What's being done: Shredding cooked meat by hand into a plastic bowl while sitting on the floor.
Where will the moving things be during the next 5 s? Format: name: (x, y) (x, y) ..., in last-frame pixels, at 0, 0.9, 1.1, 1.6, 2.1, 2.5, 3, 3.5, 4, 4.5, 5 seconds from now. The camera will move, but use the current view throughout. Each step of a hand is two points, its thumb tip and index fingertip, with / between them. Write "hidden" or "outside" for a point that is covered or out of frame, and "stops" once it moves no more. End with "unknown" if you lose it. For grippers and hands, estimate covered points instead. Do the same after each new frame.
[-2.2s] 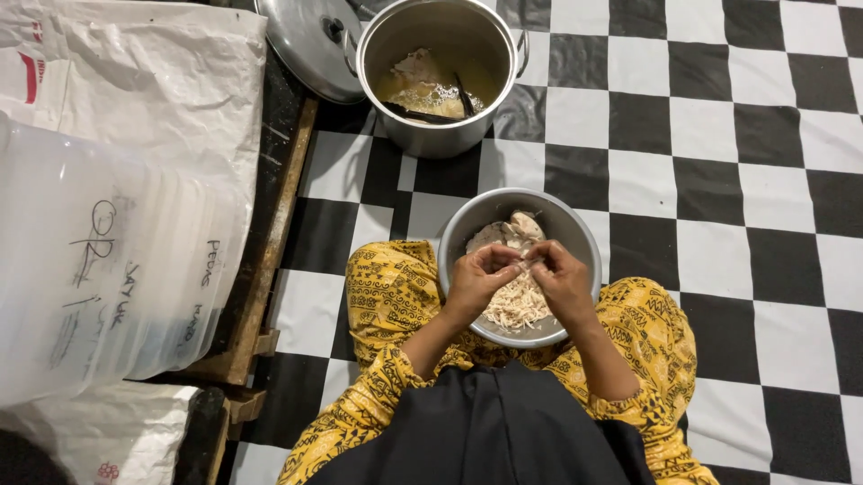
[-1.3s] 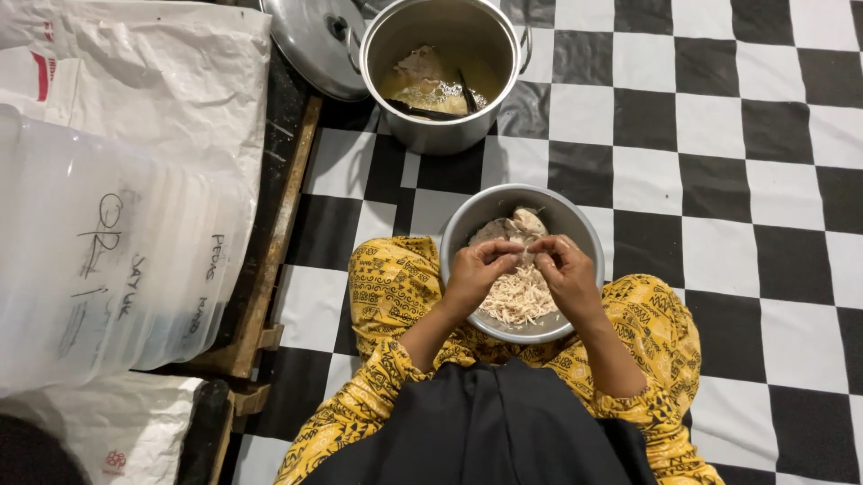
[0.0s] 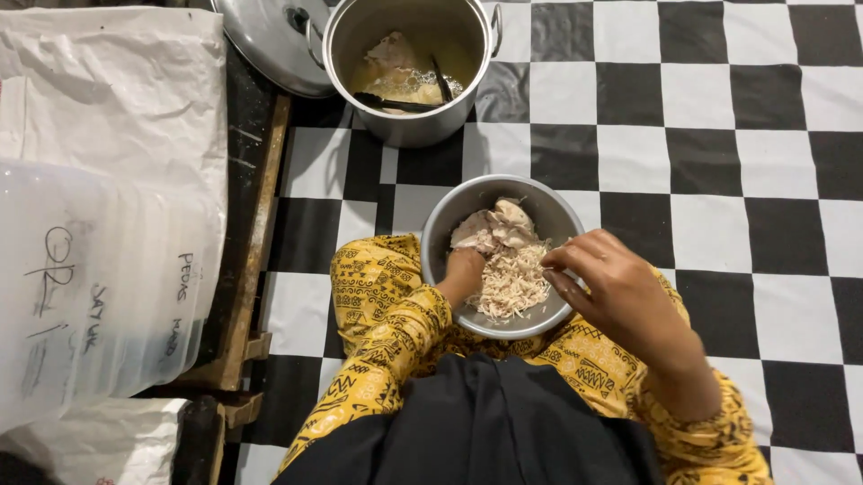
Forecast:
piece of cooked chicken: hidden (513, 246) (508, 247) (502, 249) (504, 247) (495, 253) (494, 256) (493, 250) stops
left hand: (472, 260)/(469, 260) (504, 257)/(503, 237) (501, 256)/(500, 233) (506, 259)/(503, 239) (497, 255)/(498, 240) (501, 261)/(498, 234) (505, 267)/(507, 233) (496, 264)/(491, 220) (501, 264)/(489, 214) (490, 257)/(477, 215) (494, 260)/(483, 210)
right hand: (550, 273)/(548, 266) (528, 247)/(520, 236) (517, 250)/(514, 236) (511, 260)/(513, 245) (525, 254)/(515, 243) (505, 268)/(504, 254) (510, 270)/(505, 255) (508, 266)/(507, 257) (509, 264)/(506, 251) (523, 256)/(518, 247) (493, 263)/(500, 245)

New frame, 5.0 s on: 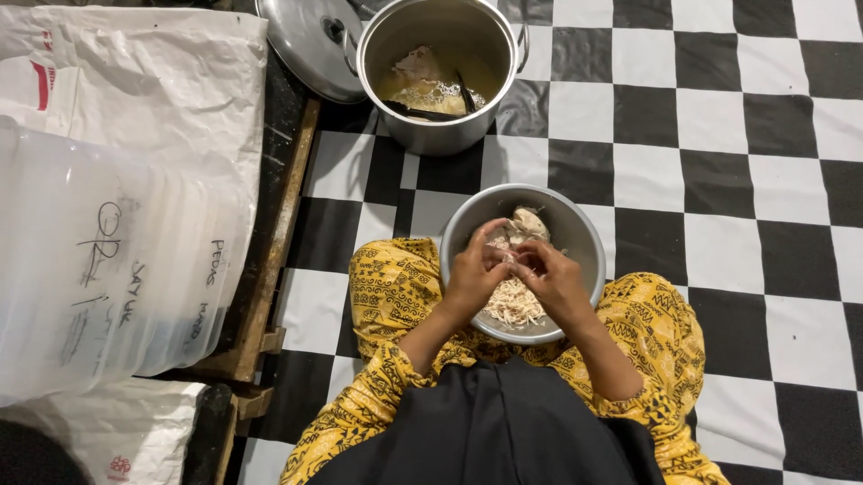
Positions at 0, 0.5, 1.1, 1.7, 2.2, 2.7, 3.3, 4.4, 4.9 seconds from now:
piece of cooked chicken: (507, 251) (507, 248) (511, 252) (517, 253) (515, 249) (510, 247) (509, 249) (525, 257) (524, 256)
left hand: (509, 264)/(501, 215) (505, 260)/(495, 220) (510, 261)/(507, 238) (518, 264)/(517, 245) (518, 265)/(510, 229) (508, 258)/(498, 221) (516, 264)/(501, 221) (523, 260)/(523, 257) (518, 254)/(514, 251)
right hand: (509, 267)/(516, 249) (526, 258)/(521, 242) (515, 264)/(521, 253) (521, 262)/(521, 252) (533, 256)/(525, 251) (522, 262)/(520, 256) (528, 262)/(523, 252) (533, 257)/(532, 242) (545, 255)/(543, 245)

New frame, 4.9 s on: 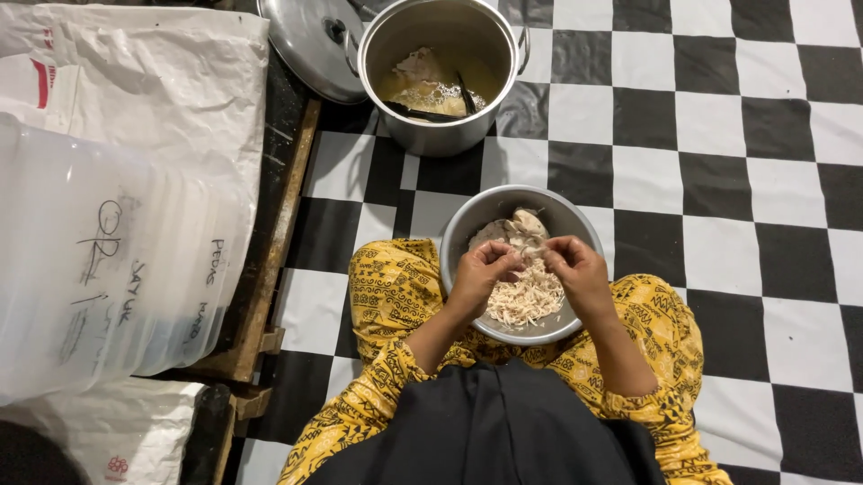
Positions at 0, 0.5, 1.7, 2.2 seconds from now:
left hand: (519, 255)/(515, 252) (528, 265)/(515, 250) (517, 264)/(519, 238) (519, 276)/(524, 244)
right hand: (546, 257)/(544, 246) (533, 267)/(535, 251) (525, 268)/(528, 258) (519, 270)/(518, 262)

